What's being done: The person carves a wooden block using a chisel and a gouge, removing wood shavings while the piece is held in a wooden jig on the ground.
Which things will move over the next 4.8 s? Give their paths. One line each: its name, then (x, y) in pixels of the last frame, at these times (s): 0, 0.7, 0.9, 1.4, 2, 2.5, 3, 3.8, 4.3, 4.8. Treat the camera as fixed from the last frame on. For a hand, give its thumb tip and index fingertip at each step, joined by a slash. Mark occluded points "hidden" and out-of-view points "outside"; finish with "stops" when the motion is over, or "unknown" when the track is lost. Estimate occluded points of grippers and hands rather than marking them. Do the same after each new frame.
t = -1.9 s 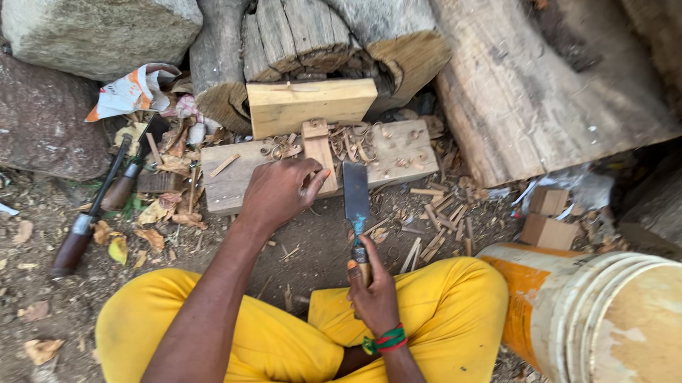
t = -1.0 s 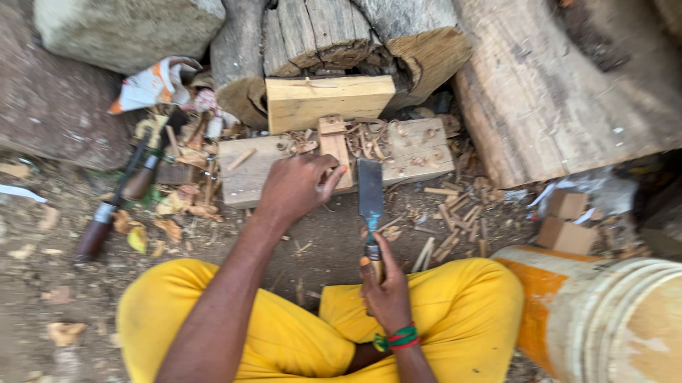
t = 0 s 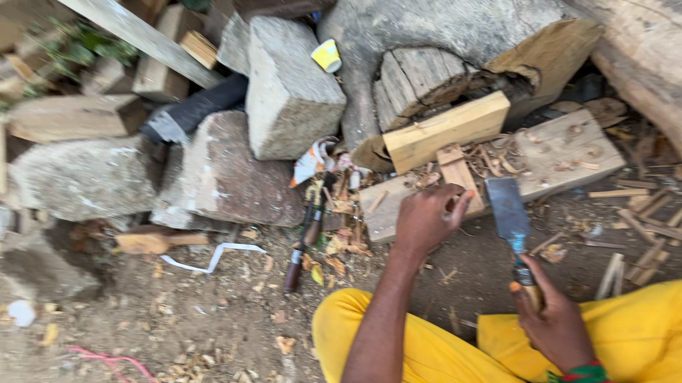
wide flat chisel with blue neck and wooden handle: (516, 243) (514, 241) (563, 248) outside outside outside (669, 267) (516, 240) (502, 256) (503, 257)
small thin reddish-brown wooden strip: (604, 245) (604, 245) (604, 245) (604, 245) (572, 235) (589, 236) (547, 241) (467, 191) (429, 167) (436, 163)
left hand: (471, 198)/(462, 198) (477, 207)/(470, 202) (507, 248)/(500, 240) (553, 240)/(550, 238) (558, 235)/(557, 232) (572, 247)/(577, 241) (531, 253)/(539, 238) (445, 184)/(440, 172) (441, 187)/(440, 171) (440, 187)/(441, 176)
right hand: (511, 291)/(524, 259) (511, 289)/(520, 259) (558, 298)/(576, 256) outside outside/(674, 282) outside/(669, 283) (658, 321)/(658, 278) (508, 288)/(524, 253) (503, 309)/(515, 277) (509, 311)/(516, 271)

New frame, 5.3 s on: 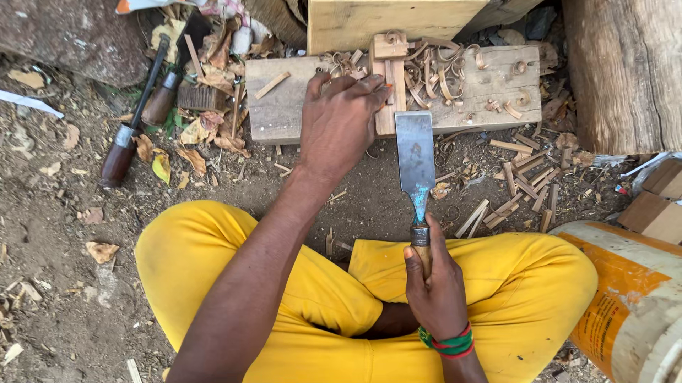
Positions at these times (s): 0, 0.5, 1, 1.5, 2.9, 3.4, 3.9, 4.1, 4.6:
wide flat chisel with blue neck and wooden handle: (419, 196) (400, 190) (401, 192) (404, 193) (403, 192) (404, 193) (411, 186) stops
left hand: (361, 106)/(384, 98) (357, 115)/(381, 94) (364, 114)/(383, 92) (365, 119)/(383, 93) (367, 122)/(382, 96) (367, 123)/(382, 95) (368, 118)/(381, 89) stops
right hand: (408, 248)/(427, 216) (393, 245)/(410, 210) (392, 244)/(410, 213) (394, 244)/(410, 212) (396, 244)/(412, 212) (397, 245)/(411, 214) (408, 241)/(421, 207) (412, 238)/(422, 202) (415, 239)/(424, 205)

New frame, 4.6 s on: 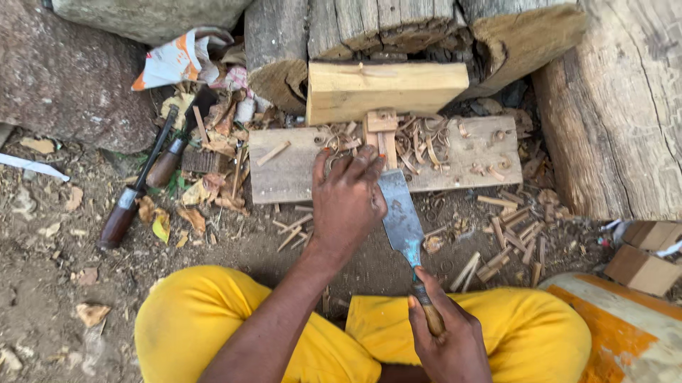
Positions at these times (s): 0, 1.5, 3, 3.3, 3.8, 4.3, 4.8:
wide flat chisel with blue neck and wooden handle: (411, 250) (412, 258) (431, 238) (429, 259) (415, 254) (416, 255) (424, 248)
left hand: (371, 185)/(380, 162) (371, 185)/(381, 163) (345, 178)/(364, 152) (359, 178)/(386, 154) (367, 175)/(386, 158) (367, 177)/(387, 158) (371, 179)/(385, 155)
right hand: (414, 303)/(422, 269) (410, 311)/(420, 277) (415, 288)/(432, 248) (422, 314)/(437, 281) (413, 307)/(426, 278) (412, 304)/(421, 276) (424, 297)/(431, 268)

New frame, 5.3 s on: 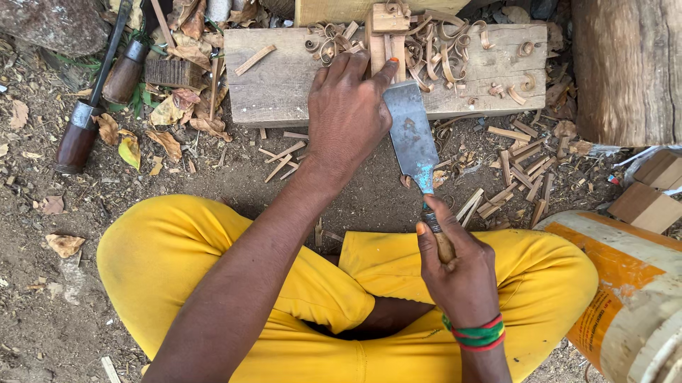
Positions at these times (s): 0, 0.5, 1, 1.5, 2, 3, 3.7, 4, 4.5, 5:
wide flat chisel with blue neck and wooden handle: (423, 176) (427, 171) (413, 188) (397, 128) (458, 169) (410, 153) (441, 149) (438, 176) (406, 158) (391, 130)
left hand: (371, 101)/(388, 66) (387, 100)/(404, 73) (459, 159)/(502, 159) (443, 104)/(482, 101) (325, 45)/(364, 19) (380, 110)/(375, 107) (362, 79)/(379, 45) (356, 69)/(384, 47) (373, 108)/(370, 98) (364, 71)/(360, 54)
right hand: (420, 228)/(430, 197) (426, 225)/(435, 193) (405, 220)/(415, 185) (388, 179)/(399, 143) (425, 232)/(458, 186) (402, 212)/(418, 172) (418, 200)/(441, 164) (424, 232)/(445, 198) (396, 214)/(411, 174) (379, 185)/(393, 143)

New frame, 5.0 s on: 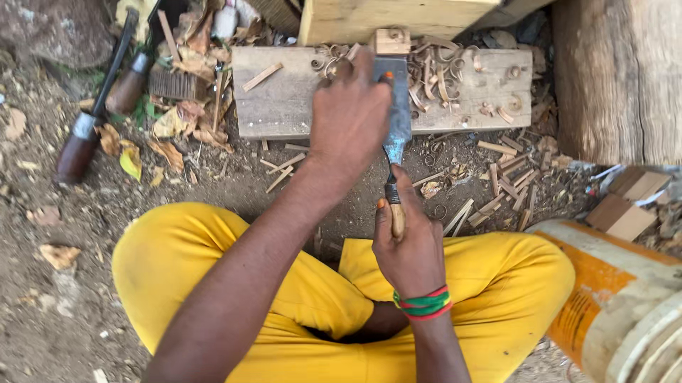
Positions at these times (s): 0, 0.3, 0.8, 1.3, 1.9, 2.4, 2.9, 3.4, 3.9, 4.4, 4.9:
wide flat chisel with blue neck and wooden handle: (394, 152) (451, 176) (416, 191) (408, 172) (397, 144) (458, 207) (431, 195) (430, 197) (426, 198) (420, 199) (411, 198)
left hand: (368, 97)/(365, 81) (350, 75)/(377, 57) (378, 103)/(393, 84) (384, 127)/(381, 120) (373, 100)/(377, 91) (377, 108)/(401, 92) (379, 98)/(373, 99) (377, 101)/(389, 90) (368, 102)/(389, 94) (373, 105)/(387, 94) (364, 109)/(388, 87)
right hand: (384, 204)/(398, 165) (430, 231)/(451, 197) (409, 242)/(423, 211) (402, 226)/(413, 188) (392, 199)/(403, 159) (440, 251)/(453, 217) (419, 244)/(429, 214) (418, 244)/(432, 214) (412, 248)/(427, 218) (408, 250)/(421, 219) (403, 249)/(415, 217)

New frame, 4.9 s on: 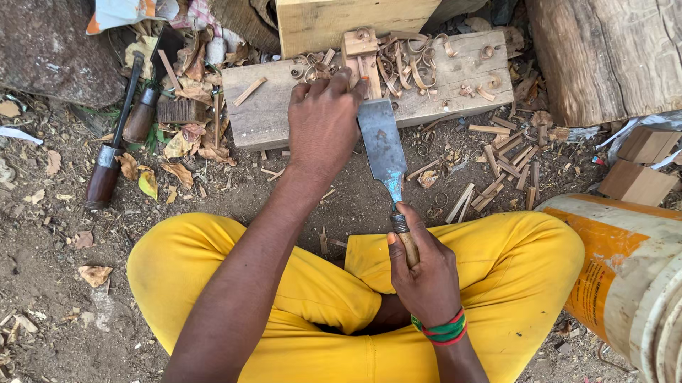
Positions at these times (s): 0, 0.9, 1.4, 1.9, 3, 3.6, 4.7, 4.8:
wide flat chisel with blue neck and wooden handle: (393, 185) (387, 183) (387, 183) (390, 181) (389, 184) (390, 184) (400, 181) (405, 178)
right hand: (391, 236)/(399, 204) (387, 234)/(395, 202) (387, 234)/(395, 203) (391, 230)/(398, 204) (390, 232)/(399, 204) (391, 232)/(399, 205) (403, 225)/(408, 199) (412, 221)/(416, 195)

